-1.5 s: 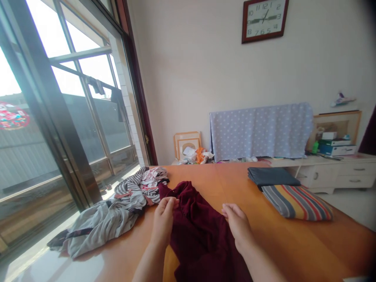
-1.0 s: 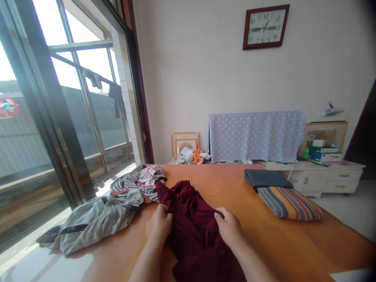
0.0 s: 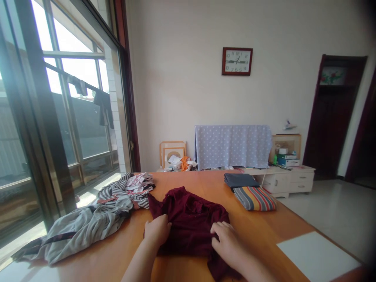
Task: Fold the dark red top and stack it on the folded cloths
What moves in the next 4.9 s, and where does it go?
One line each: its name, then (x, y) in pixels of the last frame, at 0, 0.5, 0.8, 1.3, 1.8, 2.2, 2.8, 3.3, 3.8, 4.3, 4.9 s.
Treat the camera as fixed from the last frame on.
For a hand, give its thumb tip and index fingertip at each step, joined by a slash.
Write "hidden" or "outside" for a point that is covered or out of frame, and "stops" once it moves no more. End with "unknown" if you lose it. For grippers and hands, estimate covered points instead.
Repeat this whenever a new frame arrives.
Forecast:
dark red top: (191, 222) (199, 239) (198, 238) (197, 222) (187, 197) (186, 204) (184, 211) (184, 208) (188, 217) (189, 219) (195, 230)
left hand: (171, 223)/(168, 226) (181, 242)/(179, 239) (180, 225)/(182, 210) (169, 189)/(169, 192) (171, 173)/(170, 172) (174, 199)/(174, 199) (204, 260)/(203, 236) (199, 218)/(197, 219) (185, 255)/(183, 241) (159, 260)/(162, 257) (143, 254)/(142, 260)
right hand: (218, 239)/(214, 239) (227, 218)/(233, 229) (221, 234)/(227, 227) (229, 198)/(229, 203) (209, 173)/(210, 169) (209, 198)/(208, 197) (218, 230)/(217, 230) (212, 242)/(210, 226) (229, 224)/(228, 222) (238, 237)/(234, 230) (251, 228)/(244, 229)

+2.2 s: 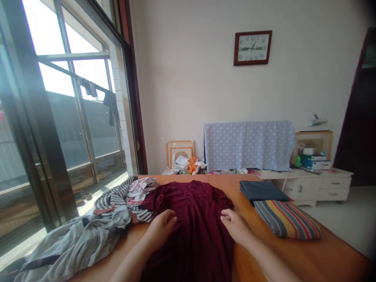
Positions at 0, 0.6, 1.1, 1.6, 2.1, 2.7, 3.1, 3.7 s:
dark red top: (193, 226) (190, 240) (189, 237) (195, 251) (197, 253) (206, 276) (205, 269) (206, 276)
left hand: (178, 219)/(177, 216) outside (212, 259)/(208, 256) outside outside outside outside outside
right hand: (223, 217)/(221, 213) (240, 272)/(237, 271) outside/(228, 268) (260, 273)/(256, 264) outside/(266, 280) outside outside (307, 280)/outside

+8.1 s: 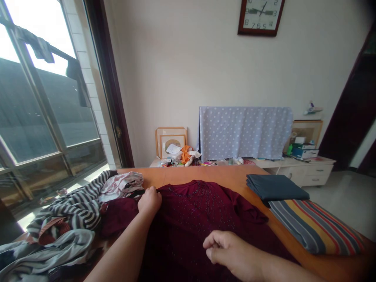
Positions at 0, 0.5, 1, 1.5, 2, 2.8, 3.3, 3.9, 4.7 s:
dark red top: (199, 237) (191, 236) (198, 233) (193, 239) (193, 239) (195, 255) outside outside outside
left hand: (159, 193)/(157, 193) (160, 194)/(159, 193) (175, 188)/(172, 179) (170, 209)/(168, 200) outside outside outside unknown
right hand: (211, 255)/(205, 252) (205, 185)/(205, 181) (214, 179)/(214, 175) (212, 211)/(208, 204) outside unknown

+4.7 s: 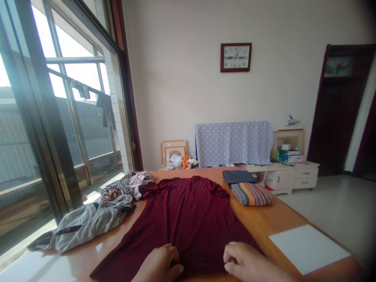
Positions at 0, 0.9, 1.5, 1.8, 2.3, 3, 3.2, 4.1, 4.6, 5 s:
dark red top: (187, 223) (187, 216) (187, 216) (187, 216) (186, 215) (185, 222) stops
right hand: (231, 266)/(228, 267) (209, 212)/(208, 210) (195, 200)/(193, 197) (196, 198)/(194, 198) stops

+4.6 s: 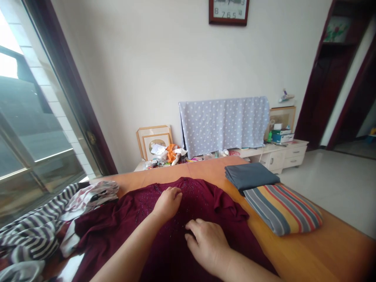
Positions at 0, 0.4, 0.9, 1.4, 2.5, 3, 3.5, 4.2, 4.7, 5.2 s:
dark red top: (173, 238) (173, 238) (173, 238) (173, 238) (180, 239) (179, 244) (178, 247) (178, 250) (176, 249) (171, 244)
left hand: (181, 193)/(182, 193) (160, 249)/(156, 239) (163, 277)/(154, 249) stops
right hand: (190, 235)/(188, 232) (189, 238)/(187, 235) (201, 217)/(198, 218) (219, 219)/(217, 222) (223, 207)/(218, 204) (236, 178)/(230, 175) (217, 177)/(215, 177) (233, 217)/(232, 217) (223, 205)/(223, 206) (198, 185)/(202, 186)

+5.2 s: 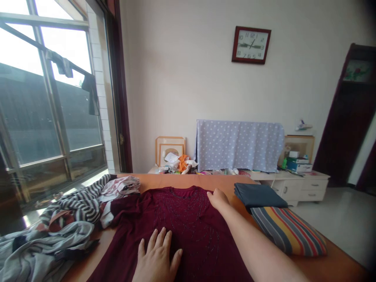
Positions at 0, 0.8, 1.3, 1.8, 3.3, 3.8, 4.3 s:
dark red top: (179, 243) (178, 251) (178, 251) (178, 251) (178, 251) (177, 245) (176, 241)
left hand: (180, 250)/(172, 233) (180, 250)/(172, 233) (180, 250)/(172, 233) (179, 251)/(171, 234) (130, 228)/(128, 233) (117, 211)/(111, 210) (121, 203)/(118, 206)
right hand: (210, 193)/(213, 196) (210, 190)/(211, 191) (224, 207)/(224, 209) (228, 219)/(227, 221) (217, 239)/(215, 238) (215, 238)/(213, 240) (214, 237)/(213, 240)

